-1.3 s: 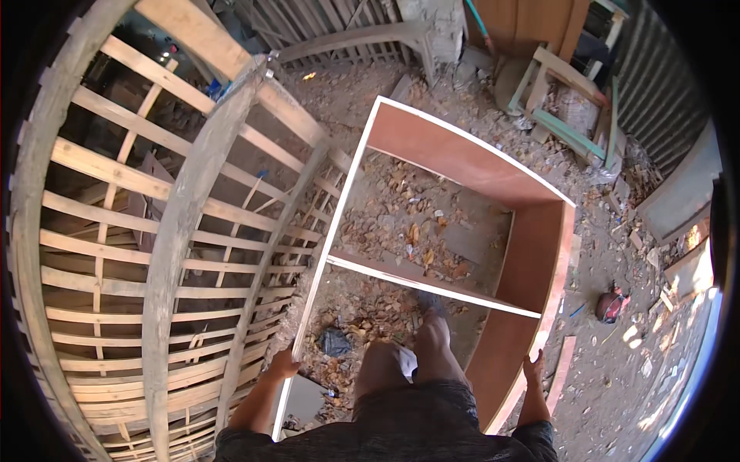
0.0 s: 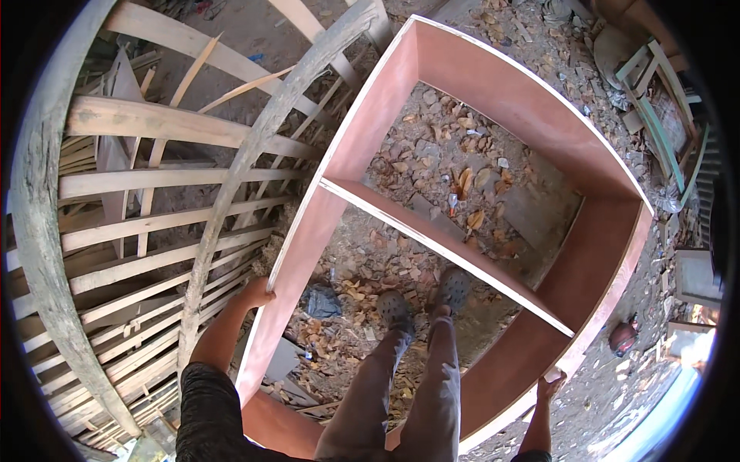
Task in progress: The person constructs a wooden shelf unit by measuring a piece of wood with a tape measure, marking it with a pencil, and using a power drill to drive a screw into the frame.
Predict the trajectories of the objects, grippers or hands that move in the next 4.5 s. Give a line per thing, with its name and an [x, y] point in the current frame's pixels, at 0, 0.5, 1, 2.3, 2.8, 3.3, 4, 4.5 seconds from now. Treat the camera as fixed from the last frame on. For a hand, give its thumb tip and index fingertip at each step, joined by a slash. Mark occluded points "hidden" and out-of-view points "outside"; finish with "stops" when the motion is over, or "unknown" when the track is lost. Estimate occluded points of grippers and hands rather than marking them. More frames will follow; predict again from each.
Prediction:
reddish plywood shelf frame: [434, 256] [447, 277] [445, 284] stops
left hand: [273, 297]/[269, 291] [263, 288]/[263, 273] [294, 373]/[296, 371] outside outside outside outside unknown
right hand: [543, 373]/[562, 369] [539, 377]/[560, 370] [508, 402]/[532, 396] outside outside outside outside/[614, 460] [660, 410]/[657, 406]

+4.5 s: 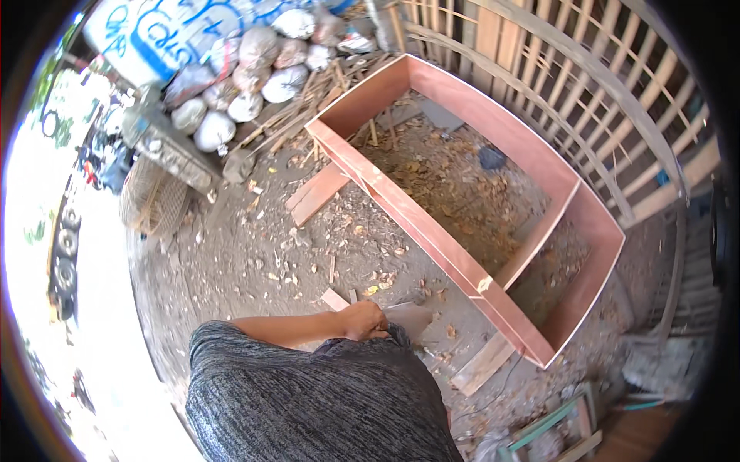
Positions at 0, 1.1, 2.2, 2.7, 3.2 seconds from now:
red and black pouch: [391, 397] [391, 397] [391, 397] [392, 394] [429, 385]
left hand: [388, 335]/[380, 331] [410, 320]/[399, 318] [435, 317]/[435, 312] [400, 387]/[409, 386] [435, 374]/[438, 374]
right hand: [442, 398]/[440, 394] [441, 335]/[442, 335] [382, 412]/[383, 415] [384, 400]/[377, 406] [425, 395]/[424, 396]

